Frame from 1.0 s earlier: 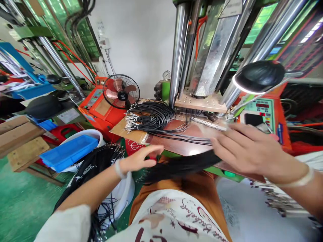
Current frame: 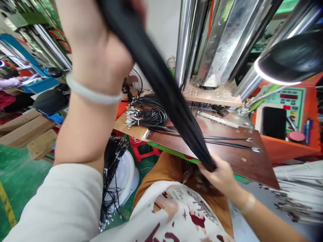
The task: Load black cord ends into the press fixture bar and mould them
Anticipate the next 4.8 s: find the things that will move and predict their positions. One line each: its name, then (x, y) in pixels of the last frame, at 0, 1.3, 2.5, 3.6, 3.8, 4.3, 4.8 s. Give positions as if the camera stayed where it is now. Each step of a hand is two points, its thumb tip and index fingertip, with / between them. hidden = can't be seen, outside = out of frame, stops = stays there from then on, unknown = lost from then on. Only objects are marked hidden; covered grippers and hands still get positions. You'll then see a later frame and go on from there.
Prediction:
long tied bundle of black cords: (159, 81) (188, 143) (183, 138) (185, 146) stops
slotted metal fixture bar: (218, 120) (219, 117) (229, 116) stops
small bunch of black cords: (220, 141) (220, 141) (220, 141) (220, 124) (221, 124) (240, 112) (241, 115)
left hand: (88, 24)/(131, 51) (191, 137)/(194, 128) (217, 158)/(220, 136) (206, 134)/(201, 131) (206, 133)/(202, 130) (233, 124)/(222, 128) (232, 127)/(229, 128)
right hand: (204, 165)/(203, 160) (241, 126)/(239, 126) (262, 123)/(259, 121) (267, 125)/(265, 126) (266, 125)/(264, 125) (267, 125)/(266, 125) (244, 126)/(244, 118)

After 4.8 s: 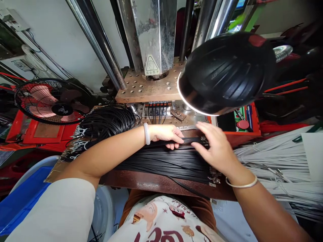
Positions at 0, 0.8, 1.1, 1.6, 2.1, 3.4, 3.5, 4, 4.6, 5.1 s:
slotted metal fixture bar: (186, 128) (168, 145) (167, 149) (167, 149) (166, 148) (170, 149) (169, 148) (173, 147) stops
small bunch of black cords: (186, 141) (157, 130) (162, 131) (166, 156) (164, 159) (166, 160) (167, 160) (172, 161) stops
left hand: (185, 144)/(184, 146) (167, 124)/(170, 124) (169, 128)/(171, 127) (161, 137)/(167, 139) (163, 143)/(169, 145) (159, 144)/(165, 146) (159, 146)/(164, 148) (138, 136)/(140, 126) (111, 125)/(108, 118) (112, 125)/(108, 118)
right hand: (196, 141)/(195, 130) (176, 141)/(174, 136) (170, 136)/(171, 138) (176, 146)/(174, 148) (173, 149)/(170, 151) (180, 148)/(183, 142) (183, 148)/(184, 139) (189, 147)/(187, 141) (183, 147)/(183, 152) (210, 146)/(211, 148)

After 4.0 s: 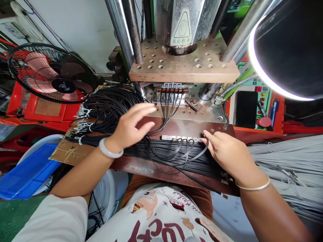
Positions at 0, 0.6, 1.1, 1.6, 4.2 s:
small bunch of black cords: (169, 109) (169, 109) (169, 109) (169, 109) (160, 93)
left hand: (153, 123)/(156, 111) (121, 107)/(118, 99) (121, 107)/(117, 98) (120, 107)/(116, 98) (186, 93)/(182, 100)
right hand: (206, 140)/(203, 133) (199, 140)/(198, 145) (230, 142)/(230, 144) (232, 145)/(230, 148) (241, 150)/(234, 145)

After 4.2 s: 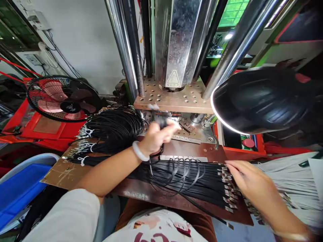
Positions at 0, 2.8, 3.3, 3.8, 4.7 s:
left hand: (179, 122)/(177, 127) (126, 184)/(126, 179) (126, 181)/(127, 176) (152, 224)/(169, 216) (189, 197)/(185, 162)
right hand: (232, 171)/(225, 166) (195, 209)/(191, 200) (210, 197)/(199, 194) (257, 210)/(258, 219) (199, 143)/(199, 143)

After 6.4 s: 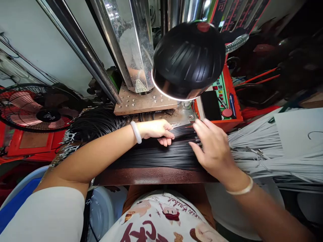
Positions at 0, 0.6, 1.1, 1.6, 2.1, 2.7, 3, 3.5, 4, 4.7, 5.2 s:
slotted metal fixture bar: (178, 124) (163, 129) (161, 142) (161, 142) (161, 142) (167, 141) (159, 142) (159, 142) (159, 139) (162, 140) (162, 140)
small bunch of black cords: (181, 132) (135, 125) (145, 132) (155, 144) (157, 148) (159, 154) (154, 154) (155, 153) (156, 154) stops
left hand: (178, 140)/(172, 142) (159, 117)/(163, 115) (160, 124)/(161, 124) (158, 132)/(163, 133) (159, 136)/(164, 136) (160, 141)/(166, 143) (156, 138)/(161, 141) (151, 138)/(158, 138) (153, 137)/(159, 138) (148, 135)/(153, 136) (149, 137)/(155, 139)
right hand: (191, 144)/(186, 131) (168, 130)/(165, 127) (167, 134)/(167, 128) (169, 134)/(168, 137) (166, 138)/(168, 141) (173, 135)/(170, 134) (171, 138)/(171, 140) (171, 140)/(168, 141) stops

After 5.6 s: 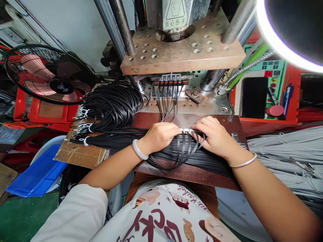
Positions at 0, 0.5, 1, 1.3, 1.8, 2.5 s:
left hand: (178, 133)/(181, 133) (167, 128)/(174, 116) (110, 99)/(109, 95) (107, 100)/(109, 97) (112, 102)/(114, 99) (113, 104)/(116, 100)
right hand: (194, 133)/(191, 131) (229, 127)/(224, 126) (224, 138)/(223, 141) (230, 136)/(229, 141) (214, 131)/(210, 132) (209, 132)/(203, 130)

